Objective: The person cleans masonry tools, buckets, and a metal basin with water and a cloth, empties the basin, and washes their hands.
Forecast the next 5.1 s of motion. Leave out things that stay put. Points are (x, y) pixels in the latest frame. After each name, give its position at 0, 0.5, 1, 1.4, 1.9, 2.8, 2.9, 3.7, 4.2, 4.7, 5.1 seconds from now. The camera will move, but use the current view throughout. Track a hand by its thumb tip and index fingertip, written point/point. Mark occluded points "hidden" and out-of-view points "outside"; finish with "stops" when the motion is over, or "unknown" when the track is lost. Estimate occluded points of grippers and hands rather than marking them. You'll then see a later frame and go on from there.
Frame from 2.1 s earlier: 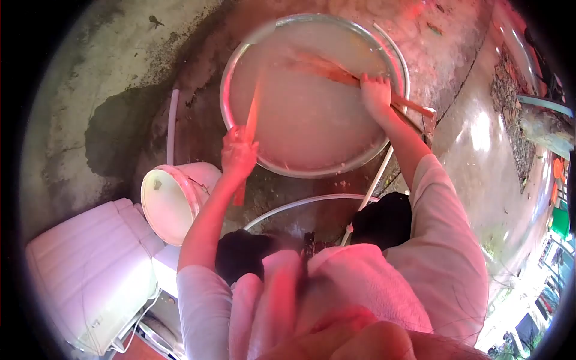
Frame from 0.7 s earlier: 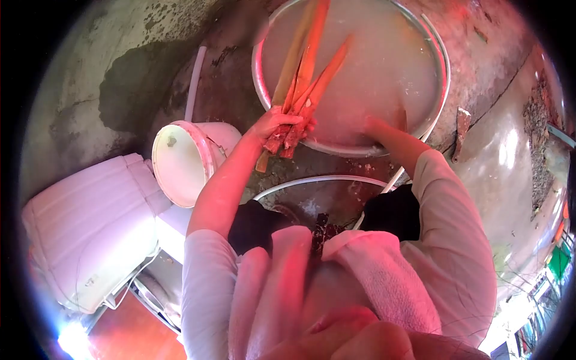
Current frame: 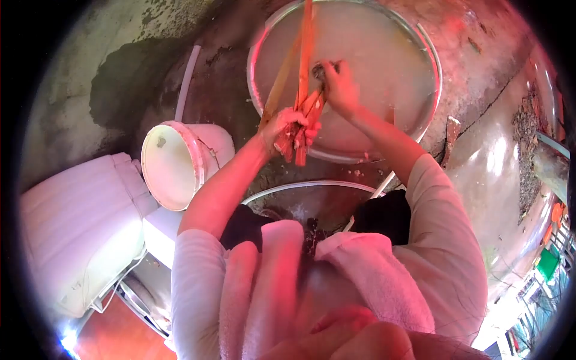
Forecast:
bundle of wooden slats: (306, 99) (327, 92) (311, 99) (309, 97) (307, 101) (323, 99) (318, 87) (225, 109) (153, 211) (176, 199) (176, 201)
long pale wooden slat: (279, 85) (293, 76) (283, 80) (284, 80) (282, 80) (280, 90) stops
steel wool scrubber: (320, 72) (328, 67) (317, 84) (318, 93) (318, 97) (346, 96) (321, 100) (379, 64) (382, 73) (390, 89) (381, 95)
left hand: (307, 119)/(318, 114) (317, 118)/(331, 123) (318, 120)/(324, 121) (311, 118)/(316, 118) (310, 121)/(310, 121) (311, 122)/(304, 108) (308, 121)/(301, 108) (176, 188)/(170, 173) (164, 285)/(156, 282) (159, 233)/(156, 225) (221, 126)/(206, 106)
right hand: (325, 78)/(323, 66) (331, 77)/(330, 62) (322, 89)/(318, 75) (319, 103)/(313, 78) (319, 109)/(311, 88) (337, 99)/(341, 90) (322, 105)/(326, 87) (378, 65)/(382, 55) (375, 68)/(387, 62) (385, 72)/(398, 72) (374, 86)/(381, 83)

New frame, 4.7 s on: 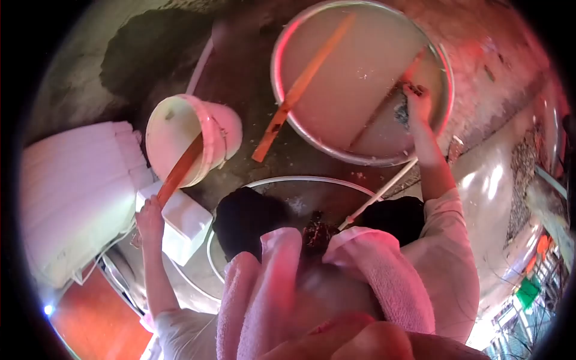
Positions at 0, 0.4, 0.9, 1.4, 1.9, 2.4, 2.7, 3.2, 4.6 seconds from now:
bundle of wooden slats: (179, 175) (176, 178) (171, 183) stops
long pale wooden slat: (301, 85) (301, 85) (301, 85) (301, 85) (301, 85) (305, 92) (336, 94) (340, 84) (342, 93)
dark brown wooden slat: (387, 101) (387, 101) (365, 106) (347, 88) (366, 89) stops
steel wool scrubber: (407, 101) (397, 105) (383, 83) (351, 81) (360, 120) (363, 119) (327, 91) (337, 74) (366, 65)
left hand: (155, 208)/(154, 199) (244, 107)/(233, 83) (341, 118)/(336, 117) (311, 92)/(314, 86) (359, 36)/(376, 24) (298, 115)/(297, 123) (326, 123)/(326, 129) (323, 125)/(320, 127) (317, 126)/(309, 117)
right hand: (405, 85)/(416, 87) (392, 95)/(398, 94) (382, 90)/(383, 81) (357, 93)/(357, 82) (352, 118)/(351, 106) (361, 102)/(362, 99) (332, 94)/(328, 85) (335, 78)/(342, 73) (373, 65)/(367, 68)

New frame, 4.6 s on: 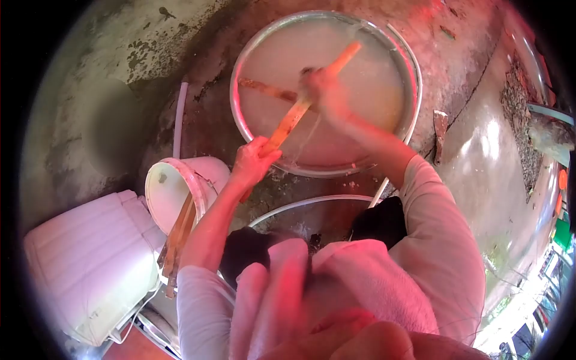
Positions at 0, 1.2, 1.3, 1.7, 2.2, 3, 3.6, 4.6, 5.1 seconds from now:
long pale wooden slat: (295, 115) (303, 63) (302, 56) (289, 54) (297, 55) (298, 54) (267, 54) (331, 87) (305, 48)
dark brown wooden slat: (292, 97) (292, 97) (292, 97) (292, 97) (292, 97) (292, 97) (292, 97) (329, 83) (339, 79)
metal scraper with dark handle: (440, 135) (454, 124) (448, 119) (321, 51) (361, 13) (380, 8) (291, 83) (360, 90) (385, 95)
left hand: (279, 155)/(270, 150) (289, 114)/(293, 122) (295, 103)/(299, 111) (283, 102)/(278, 105) (277, 113)/(274, 117) (275, 113)/(272, 114) (263, 105)/(262, 109) (324, 130)/(316, 124) (264, 98)/(258, 92)
right hand: (313, 77)/(310, 81) (440, 135)/(451, 131) (439, 120)/(451, 109) (340, 82)/(336, 58) (358, 10)/outside (367, 10)/outside (315, 98)/(308, 73) (328, 128)/(328, 123) (342, 109)/(341, 103)

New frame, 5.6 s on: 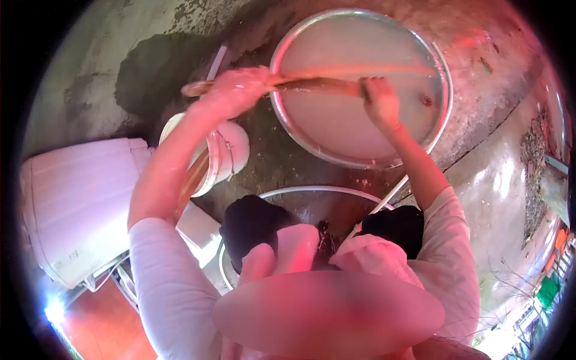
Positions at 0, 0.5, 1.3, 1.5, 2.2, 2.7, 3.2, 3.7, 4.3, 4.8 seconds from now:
long pale wooden slat: (311, 73) (146, 169) (146, 169) (147, 185) (163, 176) (180, 179) stops
dark brown wooden slat: (292, 85) (145, 179) (141, 184) (142, 203) (162, 176) hidden hidden hidden hidden hidden
metal scraper with dark handle: (426, 99) (426, 99) (426, 99) (340, 108) (352, 96) (391, 79) (404, 105) (352, 94) (353, 92) (338, 100)
metal ladle: hidden hidden hidden hidden (349, 117) (374, 94) (338, 85) (348, 84) (347, 81) (334, 79)
left hand: (265, 88)/(266, 75) (135, 224)/(129, 217) (134, 247)/(129, 235) (133, 265)/(127, 252) (154, 194)/(146, 178) (340, 93)/(351, 69) (331, 106)/(326, 111) (343, 106)/(331, 113) (343, 103)/(330, 108) (330, 107)/(327, 107)
right hand: (367, 90)/(365, 82) (391, 97)/(398, 91) (357, 102)/(348, 110) (352, 100)/(347, 108) (356, 97)/(359, 97) (397, 104)/(385, 84) (391, 110)/(395, 109) (358, 108)/(358, 106) (357, 104)/(355, 97) (351, 110)/(350, 105)

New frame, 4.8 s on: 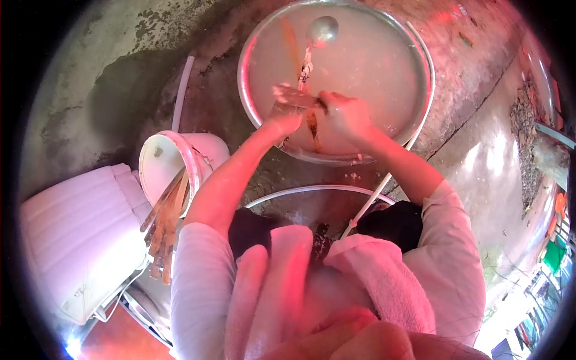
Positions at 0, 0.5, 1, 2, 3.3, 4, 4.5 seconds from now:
metal scraper with dark handle: (308, 100) (338, 87) (361, 69) (335, 85) (327, 91) (367, 66) (313, 77)
metal ladle: (305, 74) (316, 73) (327, 77) (327, 67) (308, 77) (312, 75) (309, 60)
left hand: (305, 105)/(302, 105) (307, 91)/(314, 107) (311, 97)/(320, 115) (308, 85)/(314, 106) (295, 105)/(280, 94) (301, 103)/(291, 98) (293, 94)/(282, 89)
right hand: (328, 105)/(325, 100) (340, 86)/(339, 85) (363, 72)/(364, 74) (338, 85)/(342, 86) (326, 99)/(329, 94) (367, 75)/(367, 75) (331, 86)/(329, 79)

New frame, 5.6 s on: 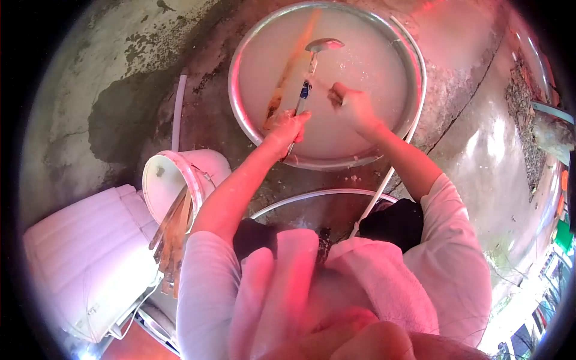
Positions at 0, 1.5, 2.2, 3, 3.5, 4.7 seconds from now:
metal scraper with dark handle: (329, 92) (315, 89) (339, 80) (358, 74) hidden (320, 63)
metal ladle: (307, 86) (305, 79) (270, 86) (238, 95) (165, 236) hidden
yellow plastic scraper: hidden (341, 69) (341, 69) (341, 69) hidden (276, 106)
left hand: (310, 112)/(304, 122) (309, 110)/(299, 126) (305, 114)/(300, 115) (223, 127)/(216, 115) (169, 246)/(166, 237) (260, 122)/(260, 114)
right hand: (335, 98)/(336, 96) (327, 89)/(331, 88) (349, 100)/(350, 92) (362, 88)/(364, 81) (353, 76)/(353, 73) (330, 71)/(330, 66)

